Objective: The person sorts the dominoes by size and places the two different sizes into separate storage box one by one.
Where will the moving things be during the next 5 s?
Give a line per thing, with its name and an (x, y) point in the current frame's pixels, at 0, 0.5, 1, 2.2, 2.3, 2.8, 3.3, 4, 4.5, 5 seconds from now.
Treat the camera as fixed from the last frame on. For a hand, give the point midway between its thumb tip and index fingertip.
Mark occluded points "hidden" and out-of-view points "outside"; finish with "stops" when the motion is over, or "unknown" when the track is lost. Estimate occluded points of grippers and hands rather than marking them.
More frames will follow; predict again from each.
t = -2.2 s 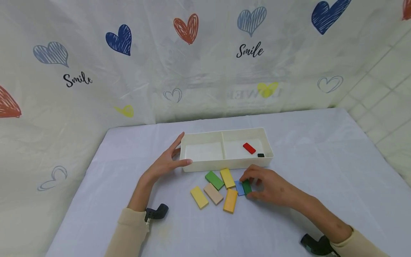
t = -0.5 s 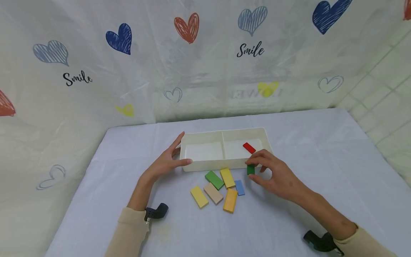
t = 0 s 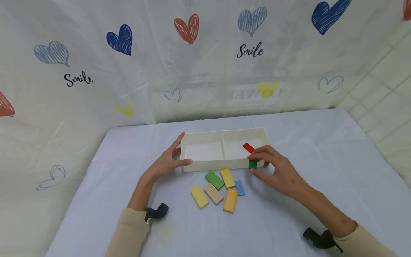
small dark green domino: (252, 164) (257, 157) (258, 154) (261, 147) (261, 146) (262, 144) (261, 148) stops
right hand: (256, 167) (261, 159) (262, 156) (263, 148) (263, 148) (264, 145) (265, 143) (263, 147) (259, 152) (255, 157)

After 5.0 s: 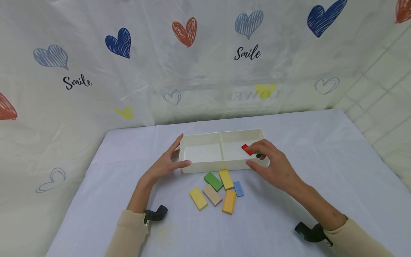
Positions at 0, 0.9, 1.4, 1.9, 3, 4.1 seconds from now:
right hand: (252, 158) (247, 168) (245, 175) (242, 179) (243, 189) (244, 194)

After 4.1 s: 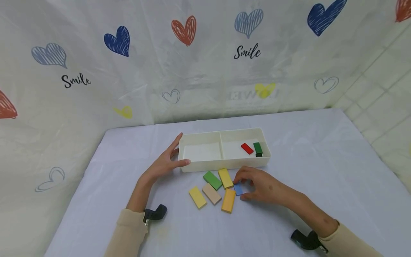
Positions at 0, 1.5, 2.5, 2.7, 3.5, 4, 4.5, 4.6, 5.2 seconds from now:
small blue domino: (238, 189) (238, 183) (239, 171) (239, 168) (240, 157) (242, 153) (243, 150) stops
right hand: (243, 194) (243, 185) (243, 175) (244, 173) (245, 163) (246, 158) (247, 155) (248, 155) (249, 151)

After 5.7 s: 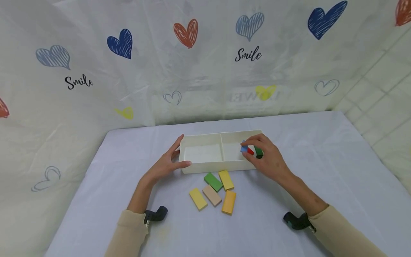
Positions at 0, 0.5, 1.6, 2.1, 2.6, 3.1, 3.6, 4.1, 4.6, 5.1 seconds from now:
small blue domino: (244, 148) (242, 158) stops
right hand: (249, 151) (250, 147) (245, 158) (241, 165) (237, 170) (235, 178) (232, 189) (232, 195) (231, 200) (230, 205)

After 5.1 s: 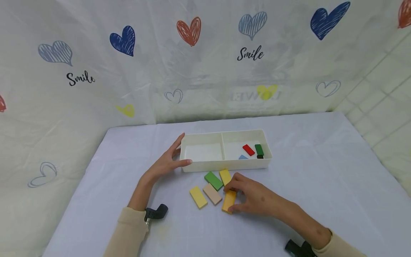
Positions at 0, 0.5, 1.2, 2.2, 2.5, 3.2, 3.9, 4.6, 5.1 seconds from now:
large orange domino: (229, 201) (229, 203) (229, 201) (228, 182) (227, 177) (226, 165) (225, 159) (222, 155) (221, 153)
right hand: (231, 204) (232, 209) (231, 205) (231, 186) (230, 180) (230, 170) (229, 165) (227, 160) (226, 157)

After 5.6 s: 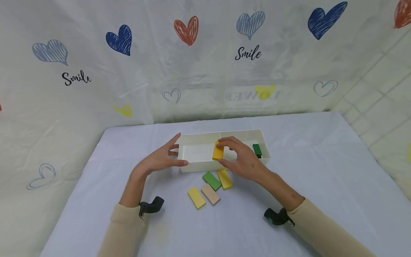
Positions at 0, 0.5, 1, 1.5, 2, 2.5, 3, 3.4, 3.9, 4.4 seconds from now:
right hand: (223, 155) (223, 154) (222, 152) (223, 152) (228, 154) (228, 159) (228, 169) (227, 174) (228, 176) (228, 184)

